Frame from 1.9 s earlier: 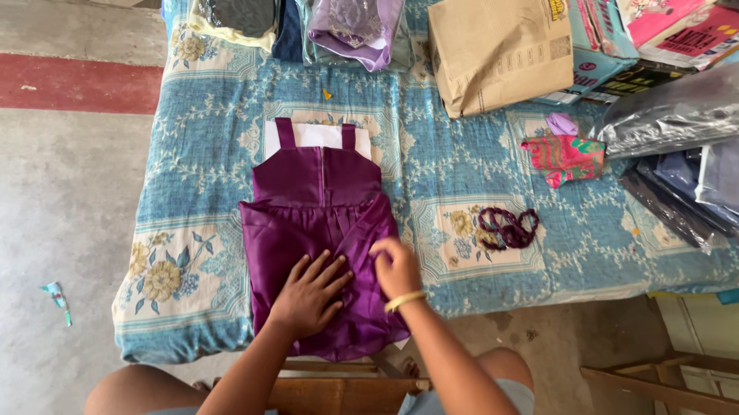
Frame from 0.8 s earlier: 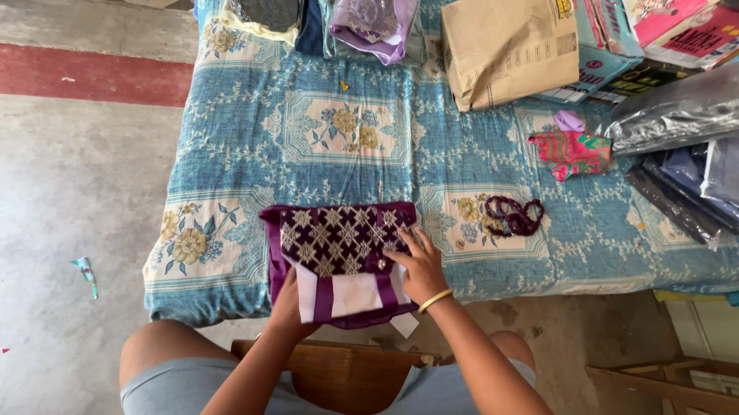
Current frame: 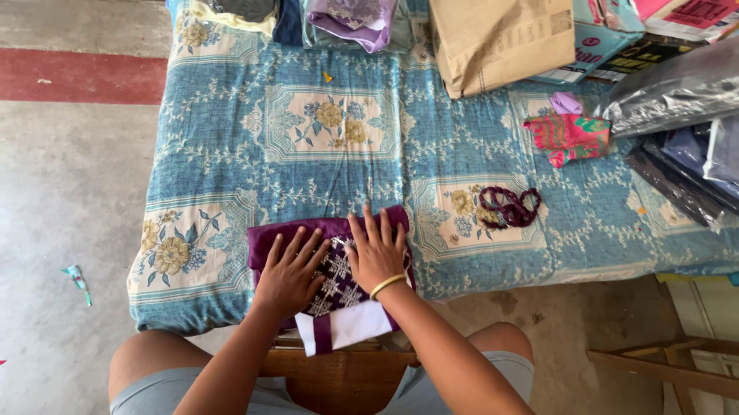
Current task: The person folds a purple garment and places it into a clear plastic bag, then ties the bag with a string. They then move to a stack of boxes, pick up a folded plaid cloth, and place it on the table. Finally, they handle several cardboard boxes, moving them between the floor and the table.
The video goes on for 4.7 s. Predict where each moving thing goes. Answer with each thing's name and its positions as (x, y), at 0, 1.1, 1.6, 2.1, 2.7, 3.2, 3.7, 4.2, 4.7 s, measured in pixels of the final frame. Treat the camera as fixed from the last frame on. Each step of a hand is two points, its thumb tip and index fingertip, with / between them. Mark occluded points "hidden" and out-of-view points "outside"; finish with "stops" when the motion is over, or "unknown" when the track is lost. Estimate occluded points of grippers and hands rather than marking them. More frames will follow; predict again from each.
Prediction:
purple embroidered dress with white card insert: (335, 271) (331, 195) (349, 204) (343, 214) stops
dark purple braided cord: (508, 207) (508, 207) (508, 207) (508, 207) (508, 207) (509, 209) (486, 200) (341, 207) (343, 206)
left hand: (325, 275)/(326, 239) (408, 150)/(430, 132) (296, 251)/(265, 235) (281, 246)/(258, 223) (321, 242)/(321, 210) (253, 269)/(231, 239) (255, 271)/(234, 242) (263, 261)/(242, 234) (264, 260)/(245, 234)
right hand: (348, 247)/(352, 215) (344, 225)/(342, 225) (315, 276)/(310, 287) (403, 240)/(413, 236) (360, 241)/(362, 212) (520, 198)/(541, 190) (471, 203)/(484, 195) (361, 235)/(355, 202) (350, 234)/(355, 201)

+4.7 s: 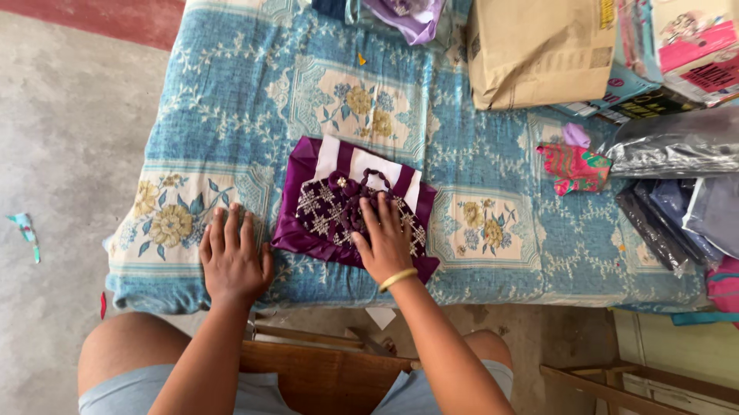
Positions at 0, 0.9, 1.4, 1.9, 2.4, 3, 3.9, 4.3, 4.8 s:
left hand: (263, 244)/(246, 213) (649, 236)/(666, 199) outside outside outside outside outside outside outside
right hand: (356, 231)/(367, 198) (655, 267)/(678, 241) outside outside outside outside outside outside outside

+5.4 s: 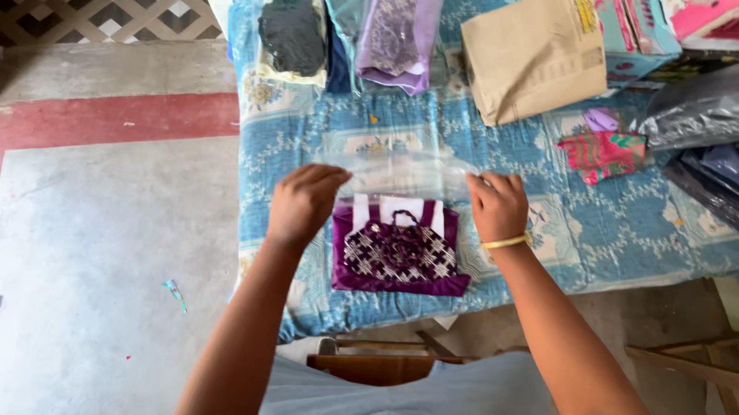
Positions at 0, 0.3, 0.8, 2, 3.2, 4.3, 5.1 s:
clear plastic bag: (402, 167) (395, 185) (377, 209) (368, 260) (370, 302) (361, 300) (282, 257)
left hand: (334, 181)/(345, 178) (335, 198)/(345, 195) (357, 238)/(363, 237) (326, 255)/(326, 247) (315, 272)/(312, 267) (296, 267)/(294, 268) (202, 265)/(197, 269)
right hand: (472, 183)/(468, 177) (466, 193)/(464, 187) (436, 216)/(444, 174) (403, 281)/(411, 251) (435, 262)/(427, 257) (432, 255)/(432, 261) (455, 238)/(479, 231)

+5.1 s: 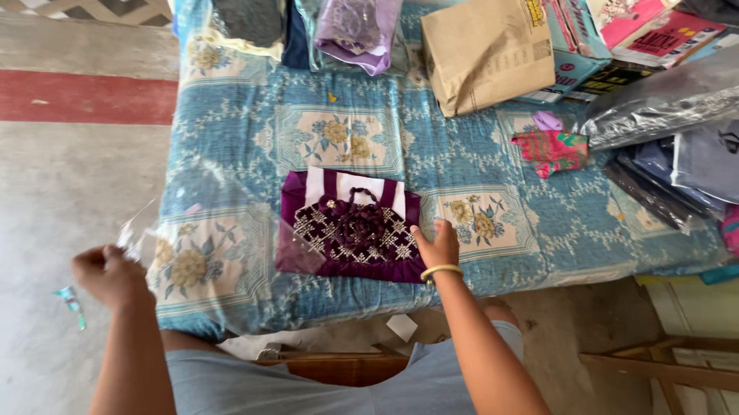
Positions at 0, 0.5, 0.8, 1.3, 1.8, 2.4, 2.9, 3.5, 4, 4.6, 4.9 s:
purple embroidered dress with white card insert: (350, 227) (352, 232) (342, 232) (403, 238) (407, 232) (407, 232) (407, 240) (398, 245) (403, 244) (397, 240) (405, 240)
dark purple braided cord: (359, 224) (359, 224) (359, 224) (359, 224) (414, 225) (421, 119) (409, 125) stops
clear plastic bag: (217, 242) (201, 279) (206, 275) (281, 253) (287, 246) (293, 247) (292, 248) (265, 263) stops
left hand: (110, 244)/(104, 248) (99, 279)/(91, 284) (109, 279)/(102, 281) (192, 241)/(188, 246) (200, 241)/(196, 244) (207, 240)/(204, 246) (206, 240)/(204, 245) (172, 234)/(167, 238) (387, 300)/(398, 267) (403, 293)/(401, 258) (385, 301)/(409, 272)
right hand: (412, 226)/(436, 220) (403, 243)/(412, 244) (384, 257)/(386, 244) (440, 266)/(443, 256) (414, 248)/(410, 233) (437, 144)/(445, 113) (417, 222)/(428, 205) (407, 240)/(416, 222) (417, 224)/(434, 216) (405, 285)/(414, 227) (419, 239)/(426, 226)

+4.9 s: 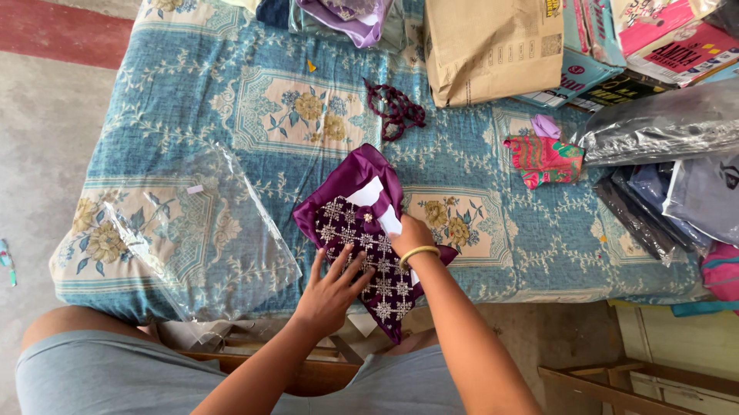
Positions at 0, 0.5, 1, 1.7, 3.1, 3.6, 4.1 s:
purple embroidered dress with white card insert: (369, 236) (361, 233) (374, 228) (371, 233) (380, 229) (320, 297) (338, 262)
clear plastic bag: (200, 240) (200, 240) (200, 240) (200, 240) (207, 205) (220, 197) (220, 160)
left hand: (340, 298)/(371, 270) (360, 287)/(370, 260) (375, 289)/(376, 246) (375, 266)/(377, 230) (261, 250)/(257, 250) (268, 227)/(275, 217) (284, 235)/(296, 226)
right hand: (389, 235)/(400, 222) (377, 261)/(385, 249) (407, 233)/(414, 225) (386, 249)/(399, 227) (410, 258)/(410, 243) (386, 303)/(369, 290) (365, 285)/(367, 273)

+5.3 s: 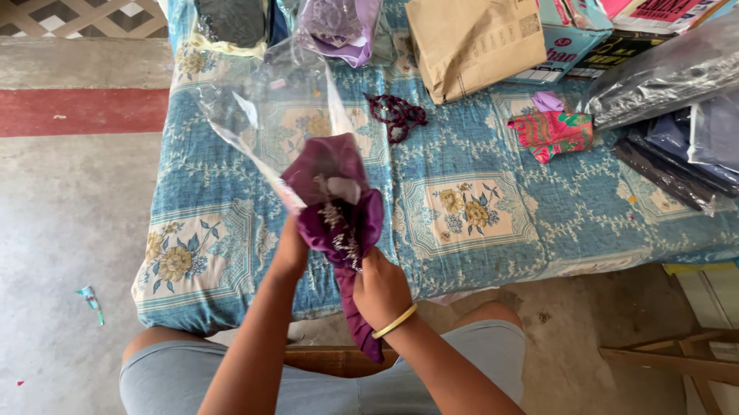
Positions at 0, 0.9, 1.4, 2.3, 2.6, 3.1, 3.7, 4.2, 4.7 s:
purple embroidered dress with white card insert: (341, 228) (325, 257) (304, 239) (316, 234) (302, 250) (306, 256) (293, 278) (325, 261) (301, 272)
clear plastic bag: (289, 127) (271, 213) (267, 219) (312, 199) (286, 217) (301, 238) (287, 258) (322, 237) (296, 253)
left hand: (306, 209)/(316, 198) (279, 254)/(269, 271) (337, 254)/(342, 248) (304, 252)/(323, 242) (273, 231)/(299, 223) (293, 250)/(315, 241) (278, 253)/(303, 241) (290, 247)/(322, 241) (287, 254)/(305, 240)
right hand: (363, 269)/(364, 250) (349, 293)/(347, 281) (337, 289)/(336, 284) (329, 269)/(330, 227) (320, 283)/(320, 239) (301, 267)/(315, 207) (333, 283)/(313, 250) (344, 251)/(325, 225) (310, 283)/(296, 255)

